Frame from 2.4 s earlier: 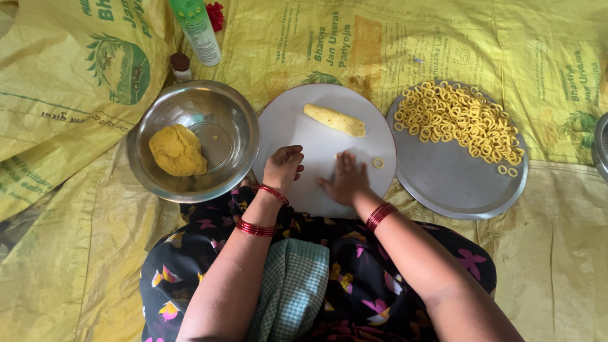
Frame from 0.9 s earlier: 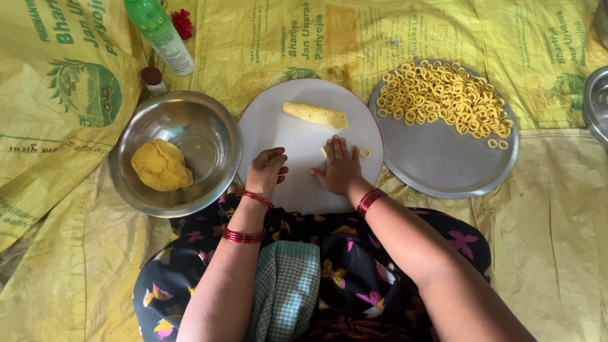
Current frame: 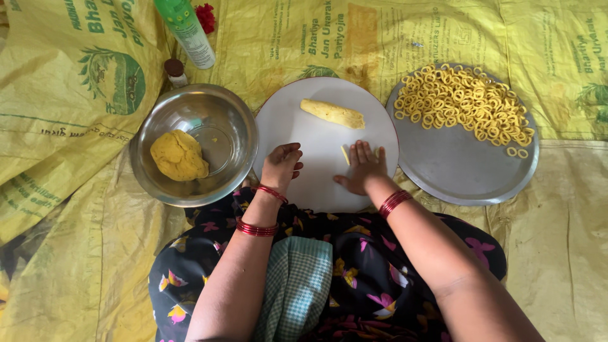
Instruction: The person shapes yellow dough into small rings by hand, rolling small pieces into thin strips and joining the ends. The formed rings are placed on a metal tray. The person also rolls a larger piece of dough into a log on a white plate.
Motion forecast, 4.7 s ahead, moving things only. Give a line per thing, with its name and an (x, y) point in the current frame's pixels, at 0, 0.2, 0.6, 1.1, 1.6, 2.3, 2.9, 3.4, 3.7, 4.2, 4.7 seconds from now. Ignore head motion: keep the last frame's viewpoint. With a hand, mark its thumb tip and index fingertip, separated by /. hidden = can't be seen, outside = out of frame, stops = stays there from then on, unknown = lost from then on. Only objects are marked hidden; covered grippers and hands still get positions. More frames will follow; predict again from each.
thin yellow dough strip: (346, 156) (345, 155) (343, 154) (321, 155) (341, 154) (342, 151) (342, 151) (339, 150) (338, 150) (317, 159) (310, 157)
right hand: (334, 177)/(353, 143) (309, 194)/(323, 159) (333, 175)/(348, 144) (307, 197)/(316, 161) (331, 171)/(346, 141) (332, 170)/(347, 139) (332, 166)/(347, 137) (306, 183)/(317, 151) (327, 168)/(344, 138) (324, 169)/(336, 138) (304, 196)/(312, 160)

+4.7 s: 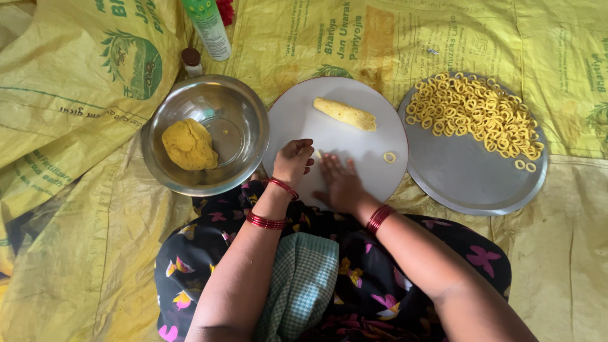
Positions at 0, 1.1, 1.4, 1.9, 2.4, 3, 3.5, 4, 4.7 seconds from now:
thin yellow dough strip: (322, 155) (342, 149) (329, 151) (349, 148) (351, 150) (355, 151) (358, 152) (334, 152) (356, 154)
right hand: (313, 194)/(323, 159) (328, 175)/(344, 144) (316, 187)/(328, 155) (336, 172)/(353, 142) (340, 173)/(354, 143) (315, 186)/(326, 152) (359, 165)/(376, 136) (316, 191)/(329, 159) (344, 166)/(363, 142)

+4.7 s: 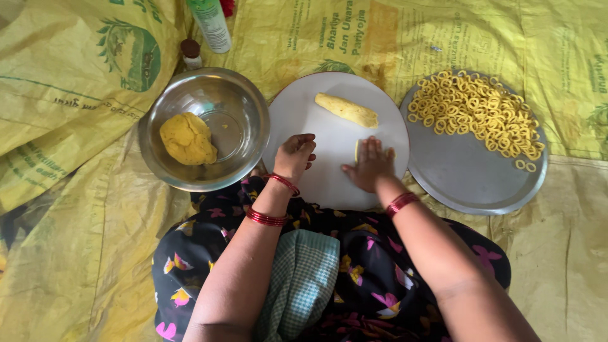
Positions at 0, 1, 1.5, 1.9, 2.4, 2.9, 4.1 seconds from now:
thin yellow dough strip: (356, 151) (345, 153) (339, 155) (322, 149) (339, 151) (356, 152) (321, 158)
right hand: (344, 163)/(364, 139) (335, 166)/(354, 138) (351, 158)/(371, 135) (309, 191)/(320, 157) (332, 168)/(350, 142) (342, 169)/(358, 143) (332, 153)/(324, 154)

